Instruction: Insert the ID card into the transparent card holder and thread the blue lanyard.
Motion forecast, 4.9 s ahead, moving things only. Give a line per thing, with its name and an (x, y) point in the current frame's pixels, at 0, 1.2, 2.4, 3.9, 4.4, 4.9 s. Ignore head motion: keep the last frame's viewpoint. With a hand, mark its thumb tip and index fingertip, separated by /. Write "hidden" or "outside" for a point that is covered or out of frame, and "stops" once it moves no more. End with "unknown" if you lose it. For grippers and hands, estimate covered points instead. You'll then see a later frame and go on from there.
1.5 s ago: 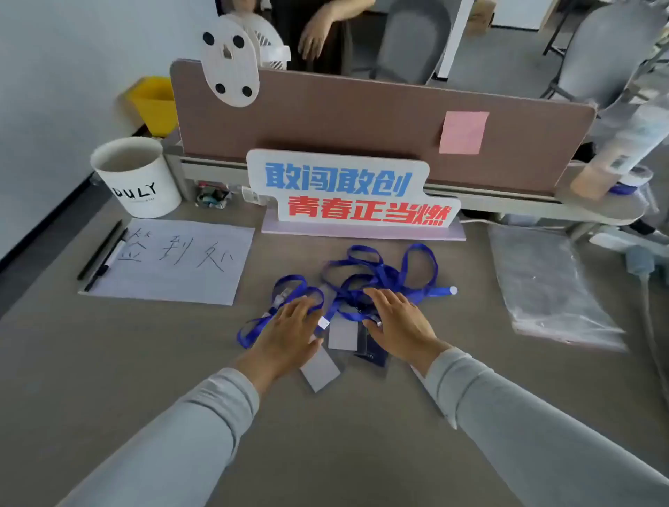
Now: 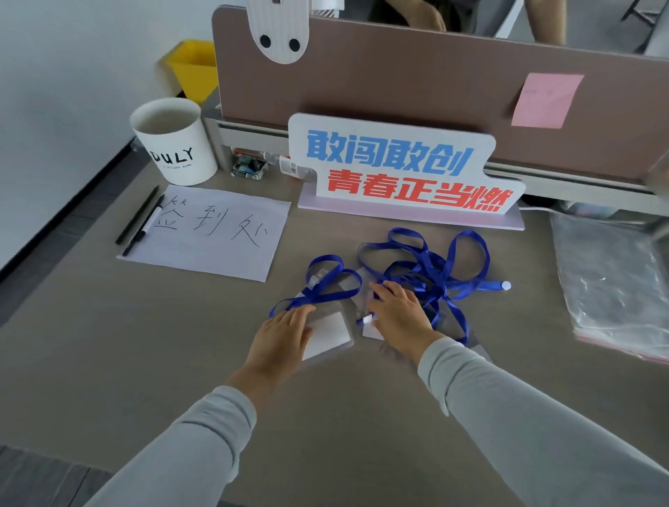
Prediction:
clear card holder with white card: (325, 336) (366, 314) (360, 346) (384, 396) (360, 331) (348, 318)
blue lanyard with white clasp: (402, 284) (401, 300) (374, 322) (387, 358) (380, 315) (373, 307)
left hand: (310, 324)/(312, 305) (352, 291)/(356, 279) (355, 317)/(357, 315) (385, 361)/(382, 358) (354, 304)/(357, 293) (335, 289)/(340, 281)
right hand: (374, 317)/(364, 293) (385, 297)/(380, 312) (378, 331)/(383, 318) (394, 324)/(391, 298) (392, 330)/(390, 298) (392, 332)/(392, 305)

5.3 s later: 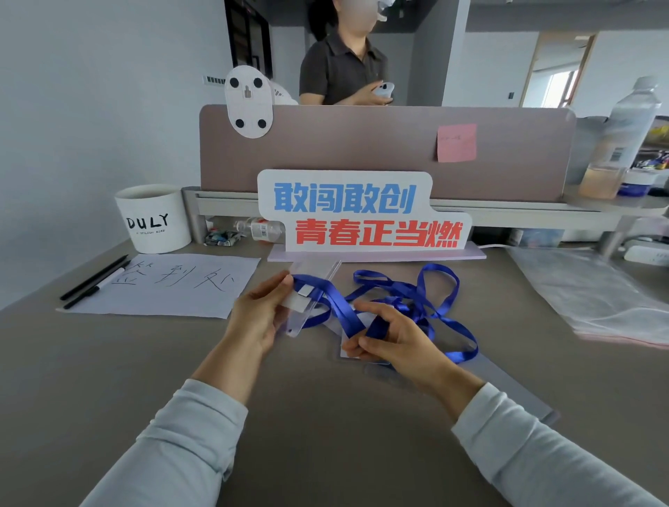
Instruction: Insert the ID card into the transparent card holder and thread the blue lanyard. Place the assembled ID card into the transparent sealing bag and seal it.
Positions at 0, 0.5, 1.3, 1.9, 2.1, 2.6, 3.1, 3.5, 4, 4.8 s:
clear card holder with white card: (306, 294) (314, 275) (344, 281) (358, 358) (358, 374) (365, 371) (348, 338) (356, 332) (402, 336) outside
blue lanyard with white clasp: (332, 302) (330, 296) (355, 286) (355, 356) (357, 369) (364, 367) (357, 332) (360, 324) (403, 325) outside
left hand: (288, 278)/(290, 271) (305, 261)/(303, 240) (330, 263)/(335, 242) (354, 337)/(347, 320) (354, 351)/(352, 337) (359, 352)/(362, 336) (345, 317)/(347, 304) (349, 312)/(352, 300) (398, 320)/(396, 307) (585, 308)/(587, 313)
right hand: (359, 338)/(353, 305) (376, 308)/(381, 292) (374, 324)/(362, 313) (389, 305)/(367, 309) (388, 304)/(364, 305) (376, 309)/(364, 300) (363, 327)/(363, 276) (374, 331)/(362, 313) (418, 365)/(404, 342) outside

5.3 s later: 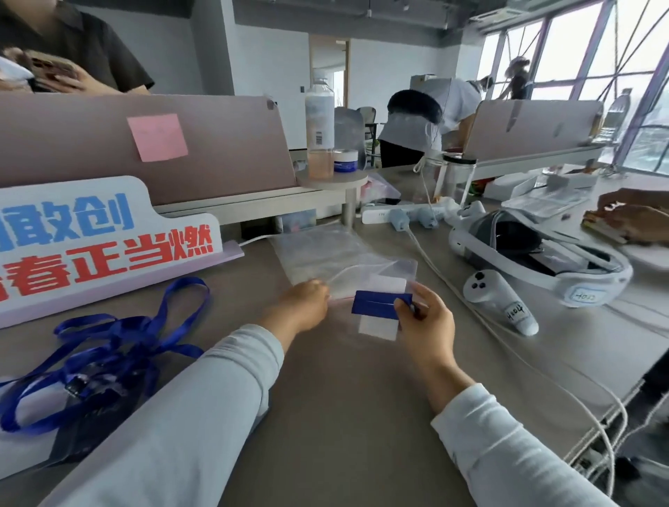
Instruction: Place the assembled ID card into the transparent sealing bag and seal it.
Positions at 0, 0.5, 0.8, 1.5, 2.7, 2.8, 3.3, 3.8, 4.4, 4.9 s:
clear card holder with white card: (382, 308) (364, 325) (353, 319) (308, 312) (284, 326) (283, 327) (277, 332) (271, 333) stops
blue lanyard with white clasp: (380, 304) (360, 318) (355, 312) (306, 309) (286, 322) (285, 323) (279, 329) (272, 329) (265, 331) (266, 331)
transparent zip bag: (340, 266) (328, 275) (320, 288) (300, 292) (289, 308) (288, 309) (284, 312) (276, 313) (269, 315) (269, 314)
left hand: (324, 293)/(325, 294) (310, 304)/(323, 278) (326, 330)/(338, 289) (276, 355)/(287, 333) (255, 370)/(258, 359) (259, 362)/(258, 360) (246, 349)/(252, 353) (251, 349)/(253, 349) (245, 339)/(243, 344) (258, 346)/(255, 345)
right hand: (398, 301)/(408, 281) (381, 312)/(376, 305) (376, 309)/(366, 308) (319, 321)/(314, 326) (276, 346)/(280, 355) (275, 345)/(280, 357) (280, 340)/(284, 350) (275, 340)/(280, 344) (279, 335)/(283, 337) (277, 341)/(279, 341)

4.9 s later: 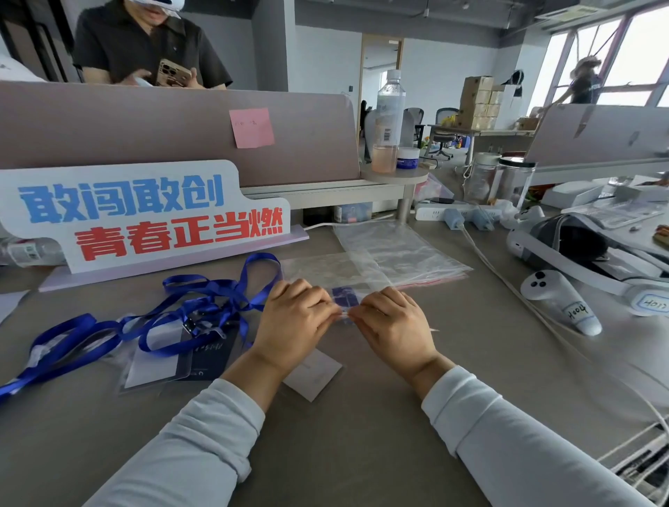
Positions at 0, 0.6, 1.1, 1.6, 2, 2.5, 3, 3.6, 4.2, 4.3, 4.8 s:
clear card holder with white card: (344, 300) (343, 303) (340, 302) (338, 299) (330, 296) (329, 295) (329, 294) (324, 301) (331, 315) stops
blue lanyard with white clasp: (344, 298) (343, 301) (340, 300) (338, 298) (329, 295) (328, 294) (328, 293) (325, 301) (334, 316) stops
transparent zip bag: (343, 286) (341, 288) (340, 288) (337, 287) (331, 286) (331, 285) (333, 285) (335, 297) stops
left hand: (338, 309)/(333, 310) (327, 303)/(322, 306) (330, 306)/(325, 310) (323, 304)/(321, 309) (313, 298)/(310, 304) (312, 297)/(308, 301) (311, 306)/(301, 305) (296, 288)/(292, 276) (290, 282)/(295, 285) (286, 280)/(294, 288) (285, 290)/(284, 284)
right hand: (354, 307)/(354, 309) (360, 303)/(360, 309) (361, 305)/(361, 311) (372, 307)/(369, 311) (382, 304)/(381, 311) (380, 298)/(382, 310) (375, 305)/(398, 314) (383, 305)/(379, 294) (386, 295)/(383, 293) (379, 310)/(376, 307) (398, 294)/(394, 285)

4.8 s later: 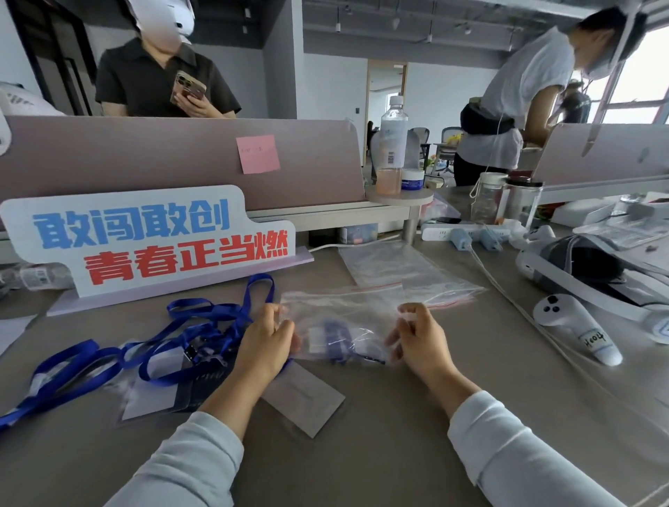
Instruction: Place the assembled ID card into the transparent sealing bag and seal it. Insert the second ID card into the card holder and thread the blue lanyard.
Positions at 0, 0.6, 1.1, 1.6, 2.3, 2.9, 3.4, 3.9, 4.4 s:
clear card holder with white card: (334, 340) (337, 343) (338, 345) (230, 353) outside outside outside stops
blue lanyard with white clasp: (339, 342) (341, 346) (342, 348) (233, 358) outside outside outside stops
transparent zip bag: (341, 326) (347, 336) (345, 337) (243, 342) outside outside outside stops
left hand: (288, 316)/(287, 309) (296, 315)/(286, 313) (306, 325)/(295, 293) (173, 348)/(170, 333) outside outside outside (201, 386)/(208, 369) (217, 391)/(225, 369)
right hand: (404, 320)/(400, 311) (393, 319)/(408, 316) (400, 325)/(387, 317) (295, 325)/(287, 321) outside outside (14, 438)/(10, 427) (265, 383)/(294, 343) (265, 408)/(295, 347)

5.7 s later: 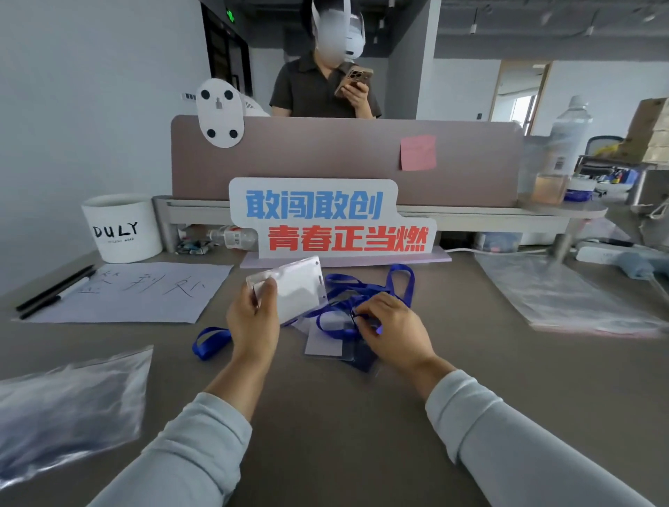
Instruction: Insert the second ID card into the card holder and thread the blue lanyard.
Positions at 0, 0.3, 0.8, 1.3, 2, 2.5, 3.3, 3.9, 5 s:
clear card holder with white card: (290, 290) (307, 289) (312, 283) (322, 287) (340, 311) (340, 310) (332, 304) (293, 269) (311, 290)
blue lanyard with black clasp: (358, 303) (363, 302) (369, 307) (374, 307) (379, 323) (379, 318) (382, 315) (353, 305) (360, 315)
left hand: (267, 278)/(272, 287) (291, 278)/(291, 271) (292, 279)/(289, 265) (303, 284)/(298, 278) (322, 307)/(324, 300) (334, 307)/(330, 294) (328, 296)/(323, 290) (283, 261)/(283, 256) (309, 272)/(308, 262)
right hand: (356, 317)/(355, 308) (347, 318)/(358, 314) (387, 293)/(384, 288) (402, 286)/(407, 293) (370, 296)/(371, 287) (352, 308)/(360, 313) (337, 318)/(347, 321) (355, 318)/(353, 314) (348, 327)/(333, 325)

